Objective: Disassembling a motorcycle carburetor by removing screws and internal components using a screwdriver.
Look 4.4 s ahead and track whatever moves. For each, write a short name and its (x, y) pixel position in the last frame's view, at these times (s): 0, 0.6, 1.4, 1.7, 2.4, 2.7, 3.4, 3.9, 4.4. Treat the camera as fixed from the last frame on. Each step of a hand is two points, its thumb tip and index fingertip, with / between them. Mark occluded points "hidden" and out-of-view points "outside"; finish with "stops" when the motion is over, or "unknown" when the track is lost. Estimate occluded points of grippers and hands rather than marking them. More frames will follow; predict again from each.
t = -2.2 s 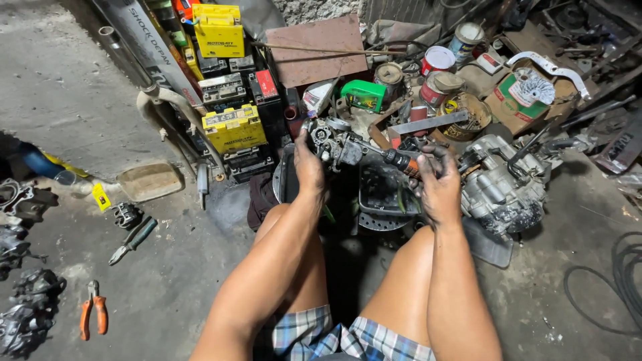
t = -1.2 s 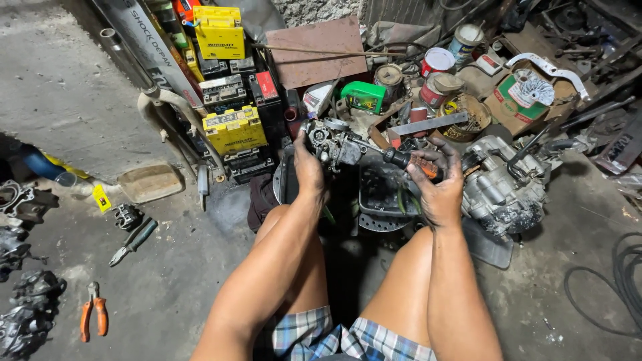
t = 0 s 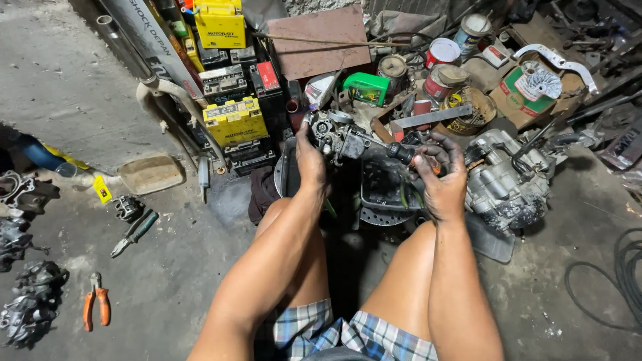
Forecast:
metal carburetor body: (330, 132) (331, 134) (336, 137) (338, 142) (337, 141) (337, 141) (338, 140) (336, 140) (337, 145)
orange and black screwdriver: (404, 153) (406, 153) (410, 153) (412, 152) (411, 152) (411, 153) (415, 150) (412, 163) (383, 174)
left hand: (303, 123)/(305, 121) (303, 123)/(304, 124) (321, 120)/(316, 126) (326, 125)/(318, 133) (322, 123)/(320, 133) (322, 123)/(320, 133) stops
right hand: (419, 157)/(435, 135) (417, 158)/(441, 134) (431, 152)/(440, 141) (424, 157)/(450, 138) (425, 154)/(443, 135) (429, 155)/(440, 142) (441, 145)/(454, 138) (415, 161)/(423, 155) (385, 183)/(393, 175)

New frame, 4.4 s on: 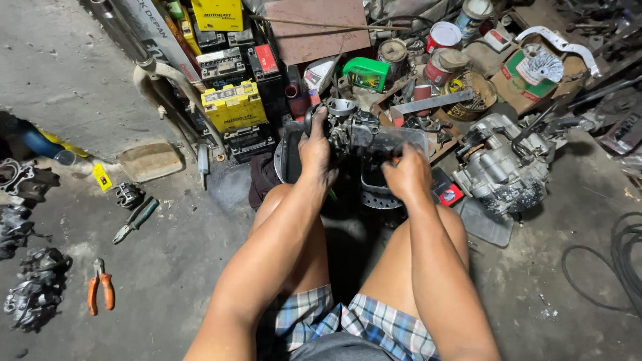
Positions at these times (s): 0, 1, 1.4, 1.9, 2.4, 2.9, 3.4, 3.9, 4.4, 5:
metal carburetor body: (340, 126) (347, 131) (348, 132) (353, 137) (358, 140) (360, 143) (355, 139) stops
orange and black screwdriver: (385, 157) (375, 173) (370, 181) stops
carburetor float bowl cover: (363, 130) (370, 137) (372, 141) (371, 144) hidden hidden hidden hidden hidden hidden
left hand: (322, 108)/(324, 119) (329, 116)/(328, 128) (331, 116)/(327, 128) (341, 114)/(326, 124) (352, 119)/(329, 124) (352, 122)/(333, 128) (340, 117)/(332, 128) (347, 119)/(331, 126) (342, 118)/(328, 127) (348, 119)/(326, 125)
right hand: (388, 166)/(396, 158) (376, 175)/(384, 167) (393, 136)/(389, 131) (376, 138)/(375, 132) (378, 144)/(378, 140) (381, 148)/(382, 143) (372, 138)/(374, 132) (377, 140)/(375, 139) stops

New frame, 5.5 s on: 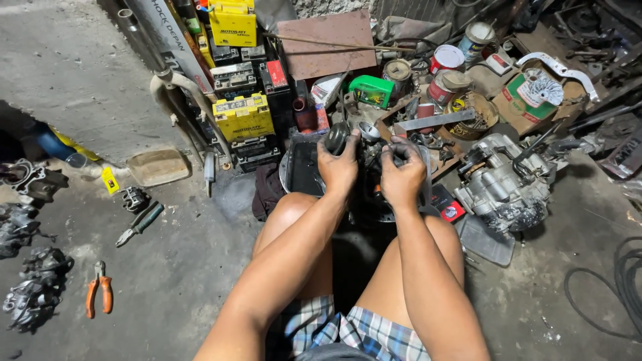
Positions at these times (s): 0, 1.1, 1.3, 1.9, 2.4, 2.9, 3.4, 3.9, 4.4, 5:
metal carburetor body: (365, 149) (361, 151) (363, 151) (356, 143) stops
orange and black screwdriver: (377, 189) (377, 189) (377, 189) (375, 186) (400, 168) (444, 149) (424, 150) stops
left hand: (358, 129)/(335, 133) (356, 131)/(335, 136) (358, 131)/(336, 135) (339, 125)/(337, 137) stops
right hand: (387, 150)/(387, 154) (378, 157)/(379, 154) (380, 158)/(382, 155) (370, 186)/(391, 173) (398, 170)/(409, 170) (471, 146)/(471, 145) (448, 146)/(451, 145) (443, 149)/(449, 144) (441, 146)/(465, 131) (451, 141)/(453, 143)

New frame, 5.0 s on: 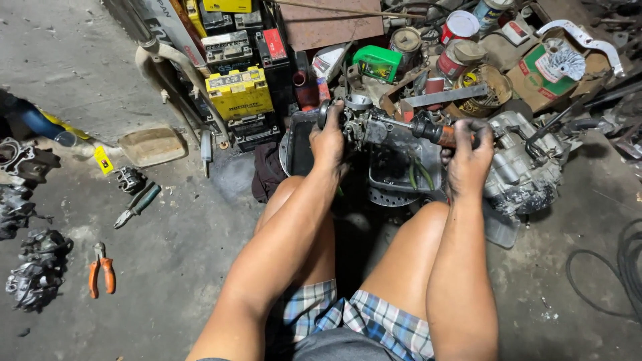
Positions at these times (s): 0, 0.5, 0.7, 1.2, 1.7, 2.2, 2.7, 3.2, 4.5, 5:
orange and black screwdriver: (430, 130) (431, 132) (431, 133) (430, 131) (429, 131) (431, 131) (430, 132) (431, 130) (419, 150) (385, 159)
right hand: (462, 121)/(464, 122) (458, 122)/(465, 118) (470, 121)/(467, 121) (465, 121)/(465, 120) (473, 122)/(458, 128) (464, 125)/(474, 118) (461, 127)/(469, 121) (467, 121)/(475, 120) (412, 152)/(428, 146) (387, 169)/(400, 158)

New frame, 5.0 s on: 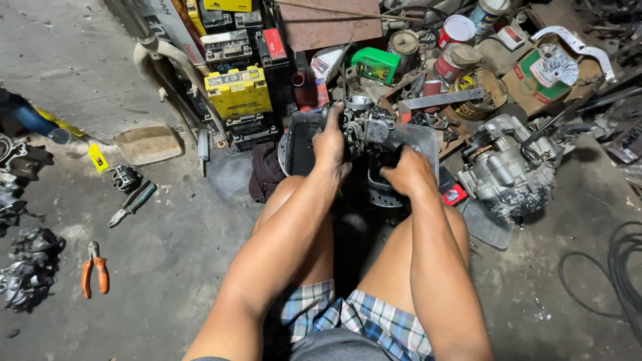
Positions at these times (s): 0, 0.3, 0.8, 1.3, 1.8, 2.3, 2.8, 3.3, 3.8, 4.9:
metal carburetor body: (354, 123) (353, 123) (355, 125) (355, 125) (363, 128) (366, 129) (365, 128) (359, 127) stops
orange and black screwdriver: (386, 160) (388, 163) (392, 168) (396, 174) stops
left hand: (339, 105)/(341, 118) (340, 105)/(341, 119) (343, 102)/(343, 116) (341, 104)/(339, 116) (349, 105)/(343, 118) (357, 106)/(346, 119) (355, 106)/(345, 119) (346, 107)/(347, 120) stops
right hand: (387, 170)/(400, 160) (384, 172)/(399, 158) (386, 169)/(401, 160) (424, 129)/(425, 128) (394, 132)/(398, 120) (394, 130)/(394, 125) (400, 125)/(398, 123) (409, 141)/(411, 135) (407, 149)/(399, 139) (376, 139)/(391, 113)

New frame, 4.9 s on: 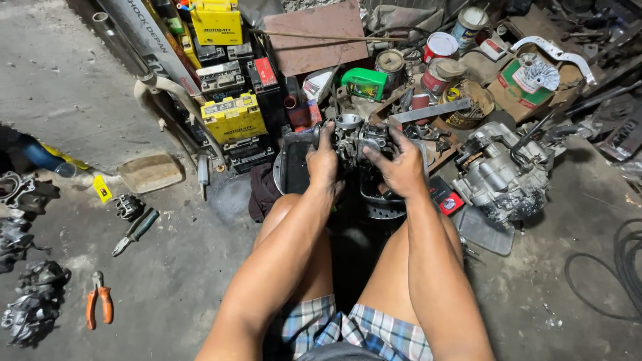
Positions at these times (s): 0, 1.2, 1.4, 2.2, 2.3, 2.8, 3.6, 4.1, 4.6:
carburetor float bowl cover: (373, 141) (400, 131) (403, 137) (384, 151) (383, 153) hidden hidden hidden hidden
left hand: (331, 125)/(331, 137) (321, 120)/(326, 133) (323, 121)/(328, 133) (323, 117)/(329, 133) (323, 118)/(330, 134) (325, 117)/(340, 128) (325, 122)/(329, 126) (335, 121)/(320, 118) (337, 122)/(314, 118)
right hand: (362, 152)/(373, 127) (401, 133)/(409, 117) (387, 145)/(410, 131) (392, 159)/(398, 140) (393, 162)/(399, 139) (396, 130)/(393, 127) (364, 149)/(376, 128) (373, 141)/(383, 136) (370, 146)/(380, 140)

